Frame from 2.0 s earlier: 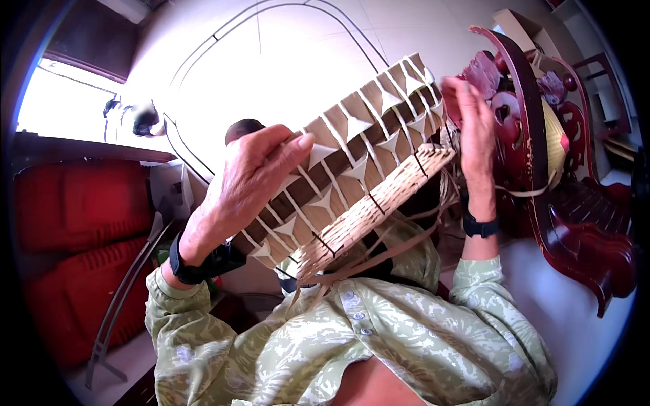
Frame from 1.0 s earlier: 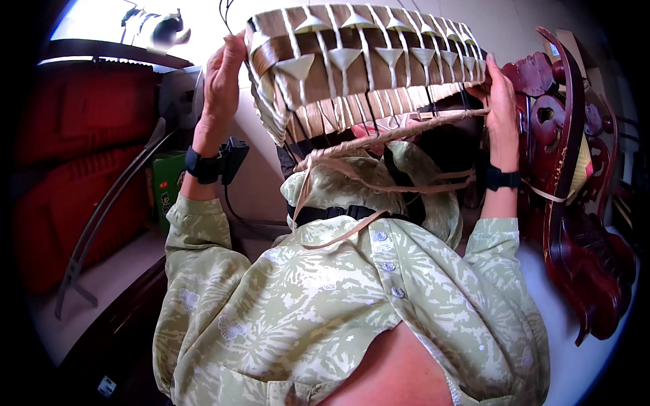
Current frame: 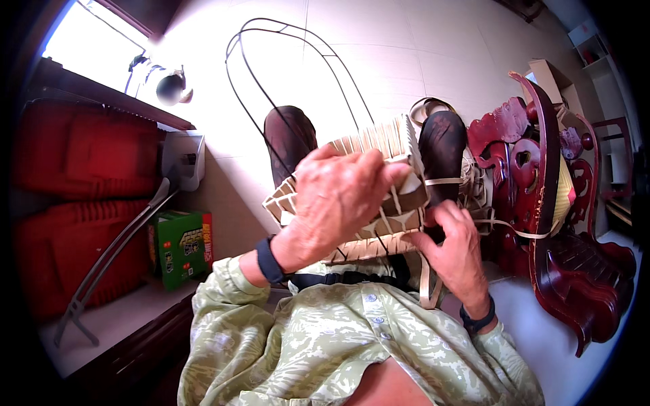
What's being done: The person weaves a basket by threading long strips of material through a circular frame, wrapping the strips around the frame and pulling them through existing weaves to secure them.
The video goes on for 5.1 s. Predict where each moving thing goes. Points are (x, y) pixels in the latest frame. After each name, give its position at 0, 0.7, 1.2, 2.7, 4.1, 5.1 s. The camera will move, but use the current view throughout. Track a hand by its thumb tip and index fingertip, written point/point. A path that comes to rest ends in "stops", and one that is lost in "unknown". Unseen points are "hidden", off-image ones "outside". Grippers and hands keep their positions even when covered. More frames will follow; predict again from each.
woven basket with black wire handle: (361, 193) (369, 193) (392, 184) (375, 189) stops
long wide brown strip: (429, 105) (429, 105) (439, 121) (282, 139) (353, 73) (502, 201)
left hand: (406, 168)/(370, 179) (284, 80)/(334, 96) (277, 82)/(321, 106) (501, 43)/(542, 99) (69, 179)/(69, 162) (461, 258)/(471, 245)
right hand: (409, 236)/(429, 226) (422, 230)/(414, 244) (459, 159)/(456, 166) (574, 178)/(559, 113) (572, 139)/(575, 141) (612, 106)/(581, 87)

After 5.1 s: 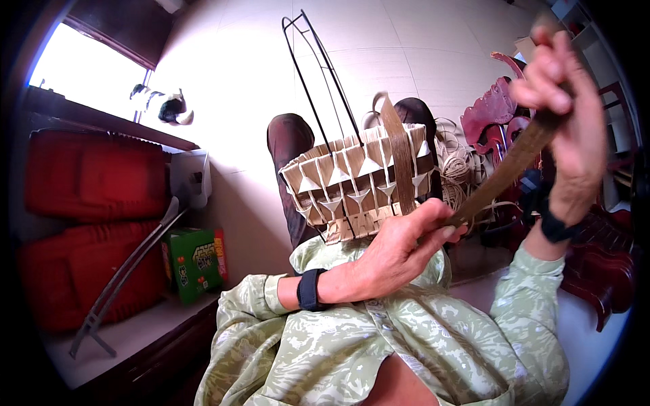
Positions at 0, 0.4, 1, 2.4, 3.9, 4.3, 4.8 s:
woven basket with black wire handle: (355, 183) (355, 183) (355, 183) (367, 167) (364, 188) stops
long wide brown strip: (498, 181) (417, 138) (340, 109) (352, 133) (365, 131) (354, 128) (350, 140)
left hand: (450, 233)/(459, 219) (315, 136)/(317, 111) (317, 102)/(334, 105) (381, 172)/(375, 160) (352, 147)/(345, 145) (349, 149)/(343, 145) (351, 151)/(341, 127)

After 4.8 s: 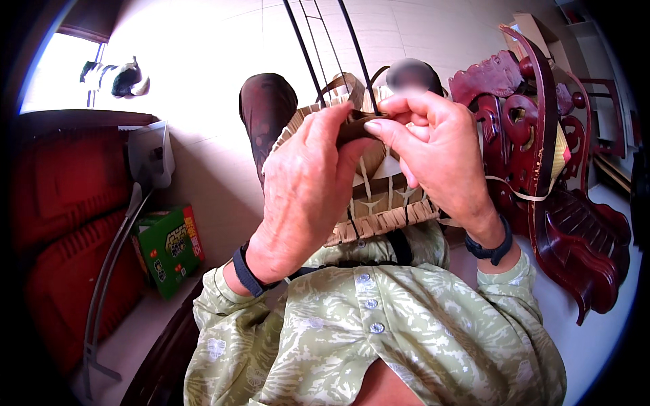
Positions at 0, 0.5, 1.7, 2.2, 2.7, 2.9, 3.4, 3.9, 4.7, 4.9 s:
woven basket with black wire handle: (371, 178) (373, 180) (379, 177) (373, 185) (377, 191) (384, 199) (367, 186) (365, 186) (346, 181) (343, 182)
long wide brown strip: (357, 126) (364, 128) (376, 138) (371, 153) (388, 151) (389, 159) (349, 136) (371, 72) stops
left hand: (359, 142)/(346, 107) (349, 137)/(346, 125) (351, 150)/(328, 125) (354, 161)/(342, 146) (352, 153)/(347, 135) (349, 137)/(348, 128) (339, 140)/(348, 129) (343, 121)/(345, 117) (326, 133)/(337, 117) (315, 123)/(332, 122)
right hand: (375, 125)/(381, 118) (377, 127)/(366, 126) (408, 140)/(414, 124) (397, 189)/(416, 180) (341, 135)/(353, 167) (315, 139)/(343, 180) (427, 168)/(433, 149) (366, 136)/(385, 120) (366, 134)/(385, 139) (365, 133)/(385, 140)

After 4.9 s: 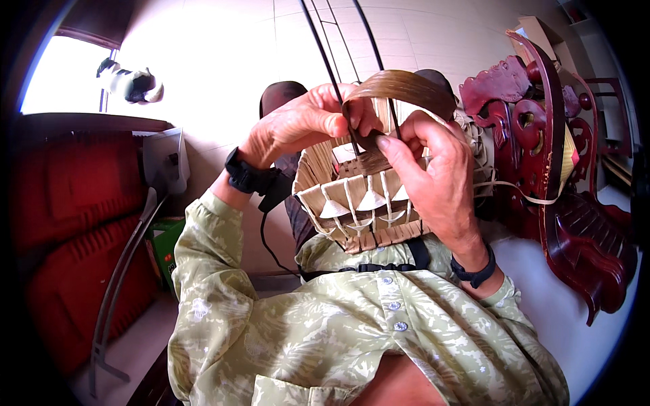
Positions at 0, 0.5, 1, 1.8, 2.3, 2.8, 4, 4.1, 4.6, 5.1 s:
woven basket with black wire handle: (364, 188) (365, 186) (365, 182) (368, 183) (374, 181) (375, 182) (369, 184) (371, 183) (372, 179) (372, 186)
long wide brown strip: (391, 84) (390, 94) (311, 94) (255, 90) (256, 81) (294, 78) (338, 77) (321, 84) (244, 164) (266, 131)
left hand: (342, 130)/(355, 129) (339, 119)/(351, 123) (227, 81)/(276, 67) (187, 99)/(187, 77) (91, 154)/(84, 152) (239, 102)/(244, 105) (313, 84)/(315, 92) (287, 89)/(290, 99) (95, 177)/(80, 178) (224, 134)/(238, 115)

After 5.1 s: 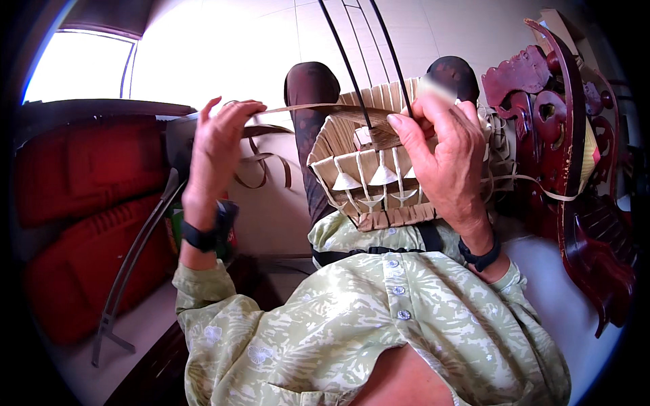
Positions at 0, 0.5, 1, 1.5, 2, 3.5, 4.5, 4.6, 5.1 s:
woven basket with black wire handle: (381, 162) (377, 165) (381, 165) (394, 165) (391, 167) (398, 166) (417, 168) (421, 168) (416, 165)
long wide brown strip: (279, 110) (291, 123) (289, 117) (297, 155) (297, 172) (352, 208) (366, 209) (377, 216) (412, 80)
left hand: (241, 114)/(254, 96) (353, 126)/(358, 134) (354, 117)/(358, 131) (345, 133)/(343, 121) (344, 138)/(351, 139) (382, 173)/(371, 145) (382, 110)/(368, 111) (382, 112)/(371, 116) (376, 112)/(366, 126)
right hand: (401, 119)/(420, 122) (394, 117)/(413, 120) (391, 119)/(411, 119) (413, 126)/(416, 118) (404, 131)/(414, 133) (370, 192)/(372, 201) (429, 75)/(463, 81) (414, 76)/(446, 83) (397, 109)/(362, 81)

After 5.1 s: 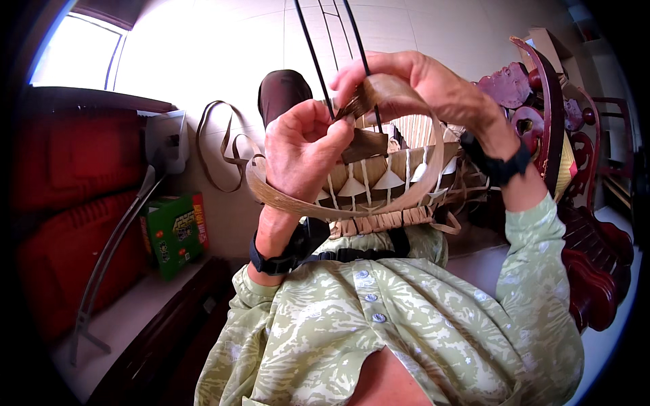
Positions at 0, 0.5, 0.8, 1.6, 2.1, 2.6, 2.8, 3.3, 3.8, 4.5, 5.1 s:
woven basket with black wire handle: (384, 173) (382, 153) (379, 156) (383, 169) (385, 166) (381, 170) (384, 169) (380, 169) (379, 170) (369, 176) (358, 202)
long wide brown strip: (386, 91) (336, 79) (441, 60) (341, 90) (403, 94) (398, 69) (390, 96) (406, 99) (387, 123) (364, 136) (338, 170)
left hand: (348, 120)/(338, 133) (350, 125)/(347, 128) (347, 130)/(343, 134) (349, 124)/(348, 120) (352, 130)/(352, 122) (348, 128)/(345, 129) (353, 126)/(352, 125) (353, 126)/(351, 125) (361, 137)/(360, 129) (362, 140)/(367, 128) (351, 148)/(323, 103)
right hand: (368, 118)/(338, 90) (407, 93)/(379, 73) (566, 82)/(563, 85) (374, 100)/(365, 65) (563, 87)/(571, 82) (528, 73)/(530, 78) (566, 88)/(573, 81) (451, 61)/(455, 62) (423, 129)/(437, 121) (404, 160)/(418, 164) (322, 171)/(336, 191)

